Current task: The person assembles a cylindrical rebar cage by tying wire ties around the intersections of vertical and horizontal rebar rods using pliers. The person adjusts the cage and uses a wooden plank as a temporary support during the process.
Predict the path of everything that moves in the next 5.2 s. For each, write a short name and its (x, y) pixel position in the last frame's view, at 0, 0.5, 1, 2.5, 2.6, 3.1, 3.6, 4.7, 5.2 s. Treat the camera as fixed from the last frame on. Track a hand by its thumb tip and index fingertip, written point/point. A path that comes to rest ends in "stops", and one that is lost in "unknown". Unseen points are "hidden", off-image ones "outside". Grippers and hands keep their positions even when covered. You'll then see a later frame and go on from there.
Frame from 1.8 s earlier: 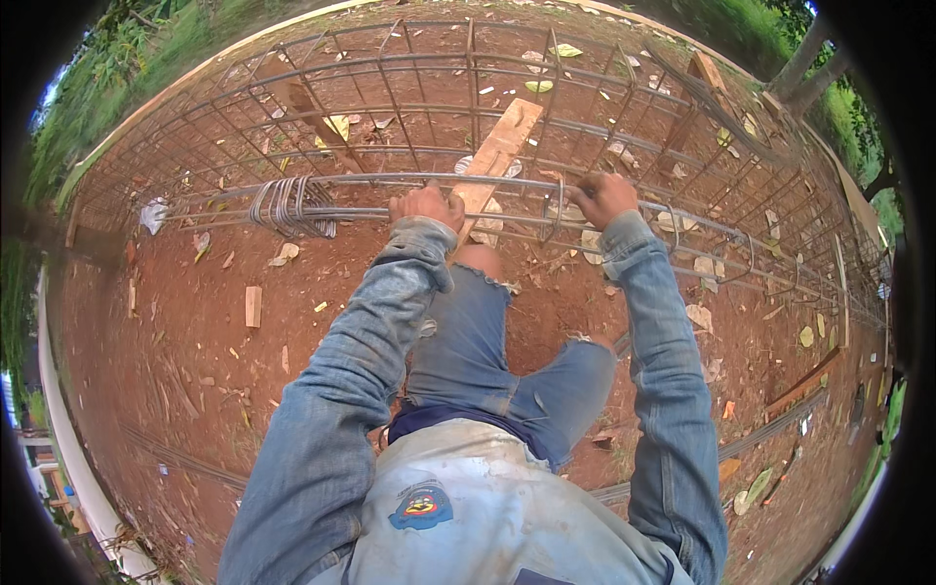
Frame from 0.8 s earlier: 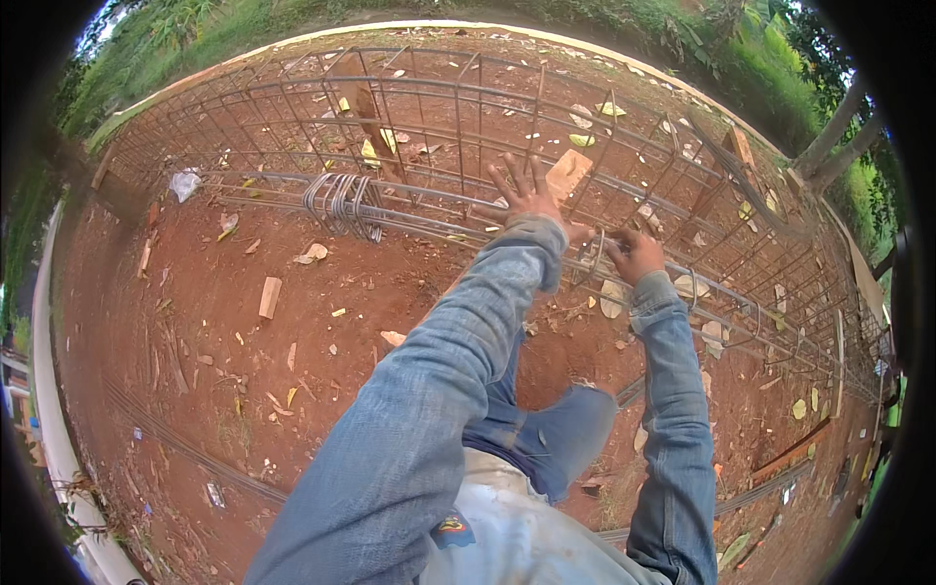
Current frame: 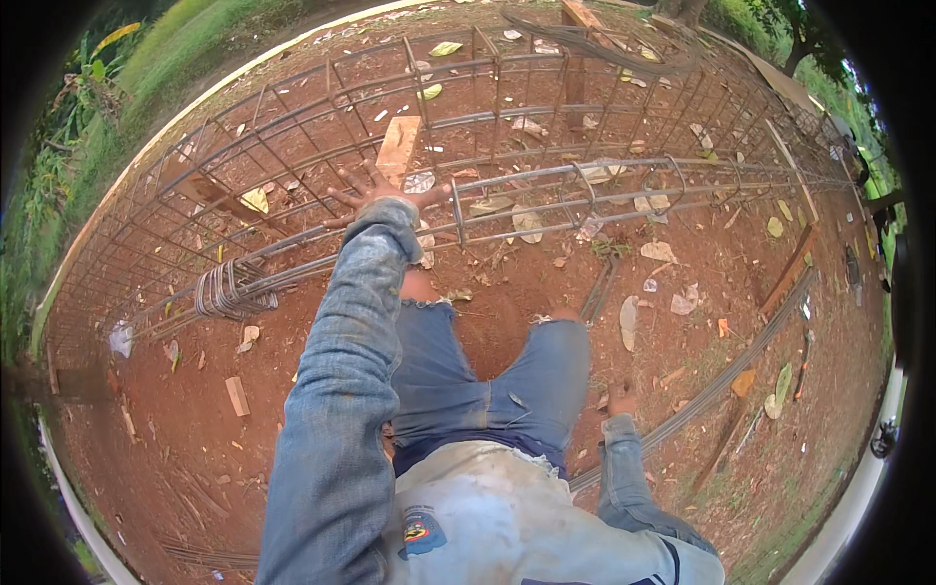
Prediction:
dark long-handled pliers: (598, 290) (598, 290) (598, 290) (598, 290) (598, 290) (596, 330) (564, 565) (717, 548) (596, 544)
left hand: (442, 196)/(359, 165) (413, 194)/(345, 166) (377, 198)/(373, 175) (337, 328)/(314, 290) (344, 327)/(317, 290) (352, 331)/(320, 296) (370, 404)/(363, 358) outside/(532, 579) (334, 583)/(330, 568)
right hand: (609, 378)/(626, 373) (572, 436)/(590, 437) (582, 420)/(586, 423) (573, 369)/(578, 366) (577, 335)/(587, 332) (585, 360)/(594, 362) outside (711, 574)/(709, 576) (603, 572)/(606, 573)

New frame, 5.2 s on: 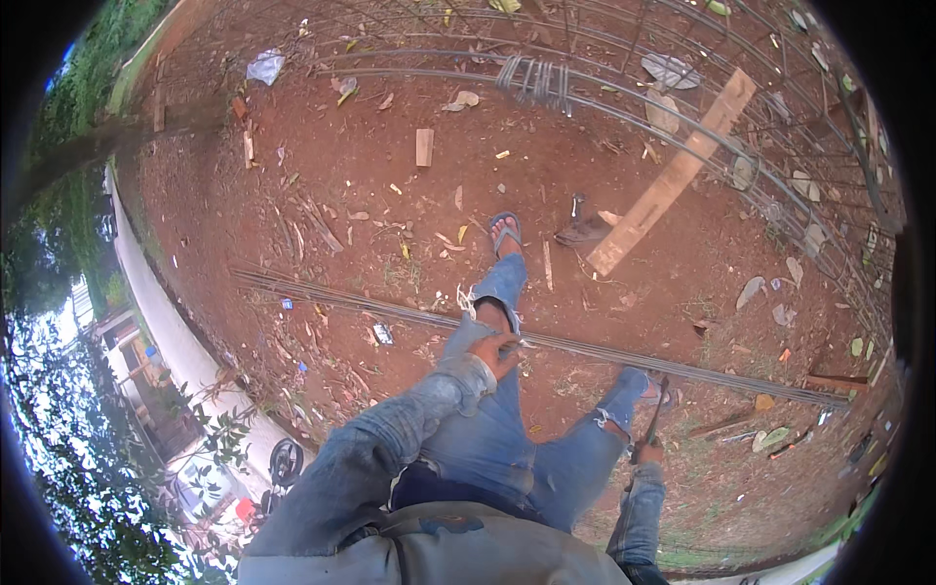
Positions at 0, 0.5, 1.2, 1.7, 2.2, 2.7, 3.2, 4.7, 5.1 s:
dark long-handled pliers: (654, 417) (500, 347) (504, 202) (531, 123) stops
thin tie wire: hidden hidden hidden hidden hidden (537, 143) (519, 150) hidden hidden
left hand: (514, 355)/(510, 340) (373, 317)/(372, 311) (488, 156)/(489, 155) (512, 165)/(529, 148) (535, 132)/(536, 125) (505, 133)/(515, 108) (501, 143)/(502, 139) outside/(422, 24) (405, 13)/(427, 45)
right hand: (641, 438)/(641, 441) (512, 395)/(520, 390) (522, 176)/(533, 180) (539, 132)/(550, 133) (543, 142)/(551, 138) (548, 156)/(550, 155) (535, 164)/(536, 164) (492, 121)/(495, 112) (503, 110)/(511, 101)

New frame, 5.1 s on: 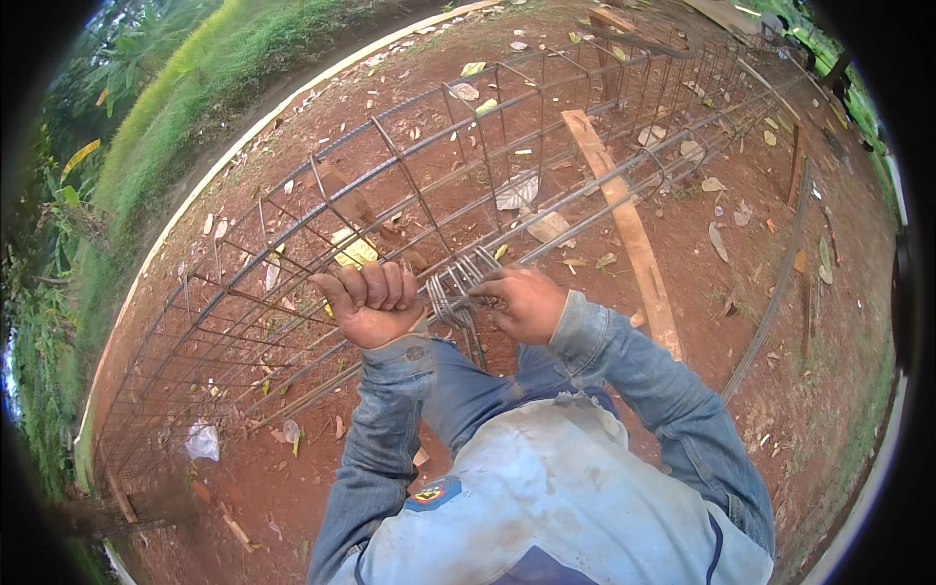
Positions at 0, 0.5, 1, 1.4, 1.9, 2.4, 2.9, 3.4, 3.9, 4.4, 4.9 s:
left hand: (305, 275)/(355, 304) (298, 258)/(334, 294) (281, 285)/(319, 306) (311, 266)/(351, 303) (313, 256)/(338, 302) (272, 283)/(297, 325) (252, 286)/(277, 327) (280, 347)/(300, 378) (292, 384)/(315, 414) (372, 375)/(392, 408) (444, 358)/(451, 387)
right hand: (478, 324)/(475, 311) (469, 349)/(473, 373) (462, 327)/(460, 315) (480, 279)/(481, 281) (482, 303)/(482, 300) (493, 322)/(485, 318) (496, 393)/(499, 419) (587, 215)/(616, 151) (600, 218)/(610, 153) (595, 219)/(604, 154) (599, 217)/(602, 155)

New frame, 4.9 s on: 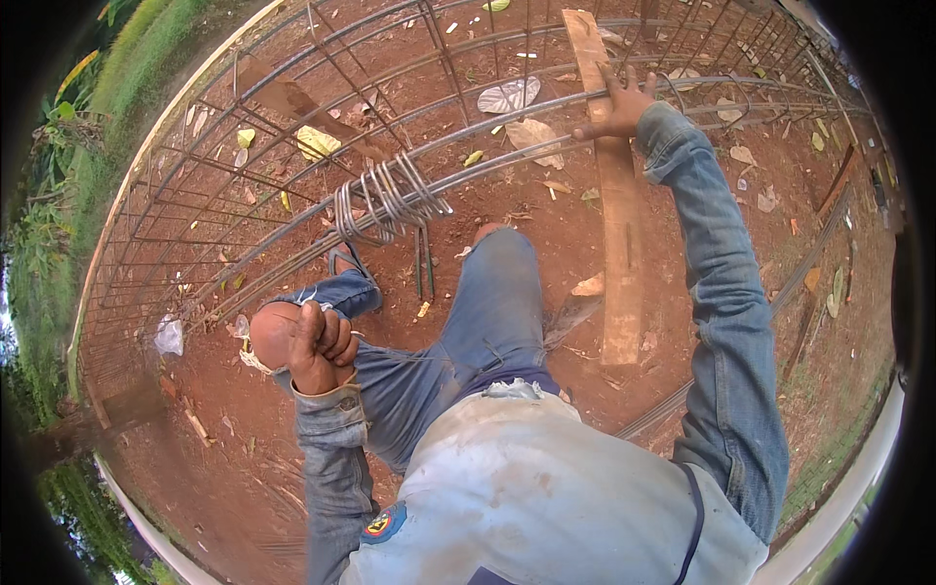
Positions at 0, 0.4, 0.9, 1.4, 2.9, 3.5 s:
bunch of steel stirrups: (388, 200) (403, 212) (404, 206) (398, 213) stops
left hand: (305, 299)/(316, 332) (421, 205)/(390, 159) (413, 212)/(394, 158) (425, 210)/(403, 161) (425, 213)/(401, 149) (431, 204)/(407, 148)

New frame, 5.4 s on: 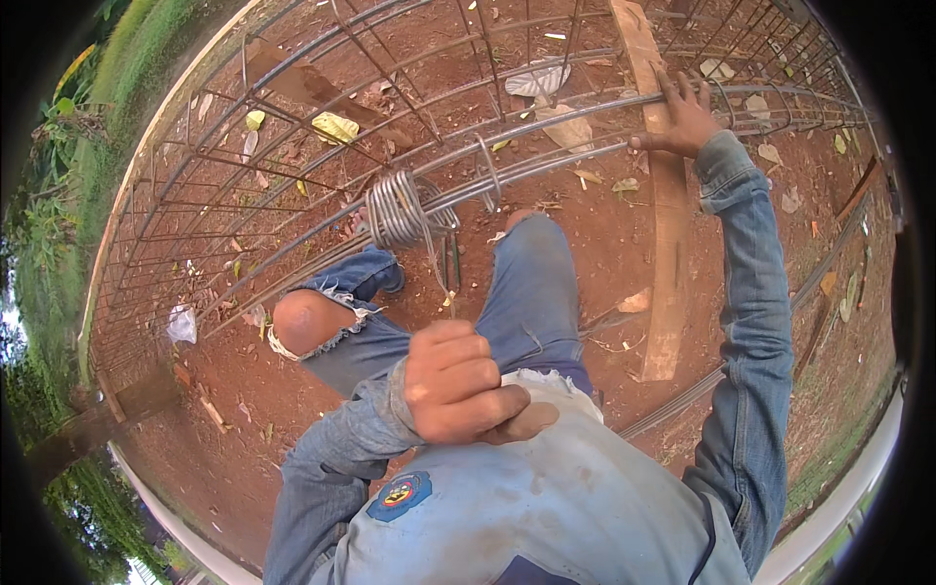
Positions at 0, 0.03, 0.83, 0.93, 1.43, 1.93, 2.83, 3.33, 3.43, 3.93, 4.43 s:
single square steel stirrup: (488, 173) (488, 173) (488, 173) (488, 173) (488, 173) (488, 173) (482, 164) (589, 136) (594, 129) (599, 132) (591, 136)
thin tie wire: hidden hidden hidden hidden hidden (608, 257) (645, 65) (647, 61) (648, 62) (737, 64) (834, 88)
left hand: (538, 405)/(514, 388) (527, 388)/(500, 372) (475, 328)/(473, 303) (482, 320)/(482, 300) (562, 356)/(574, 349) (601, 365)/(611, 357) (523, 182)/(470, 132) (599, 163)/(566, 104) (617, 156)/(573, 101) (623, 160)/(578, 103) (577, 253)/(555, 212)

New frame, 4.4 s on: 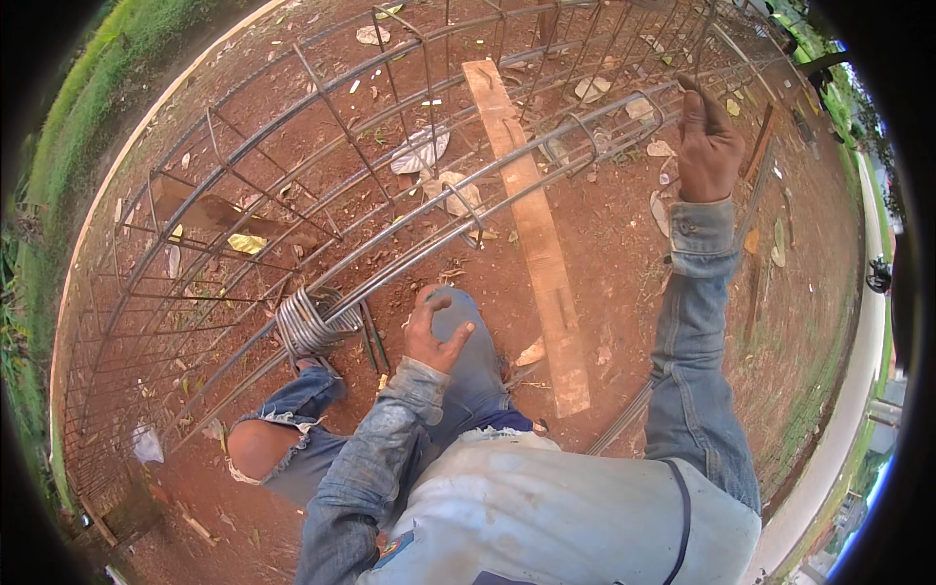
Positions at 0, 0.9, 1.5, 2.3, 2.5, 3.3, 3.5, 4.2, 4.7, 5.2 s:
thin tie wire: (684, 80) (408, 368) (475, 313) (485, 238) (485, 233) (477, 214) (471, 217) stops
left hand: (473, 326)/(445, 294) (402, 351)/(404, 344) (469, 234)/(439, 163) (477, 218)/(456, 162) (465, 203)/(457, 175) (476, 200)/(472, 181) (471, 200)/(468, 186) (474, 200)/(473, 187) (477, 202)/(472, 193) (462, 232)/(480, 198)
right hand: (679, 99)/(675, 80) (416, 381)/(411, 363) (474, 326)/(471, 315) (491, 252)/(487, 239) (495, 244)/(490, 233) (482, 220)/(476, 208) (480, 227)/(477, 215) (479, 220)/(474, 213) (472, 216)/(463, 216) (472, 214)/(464, 210)

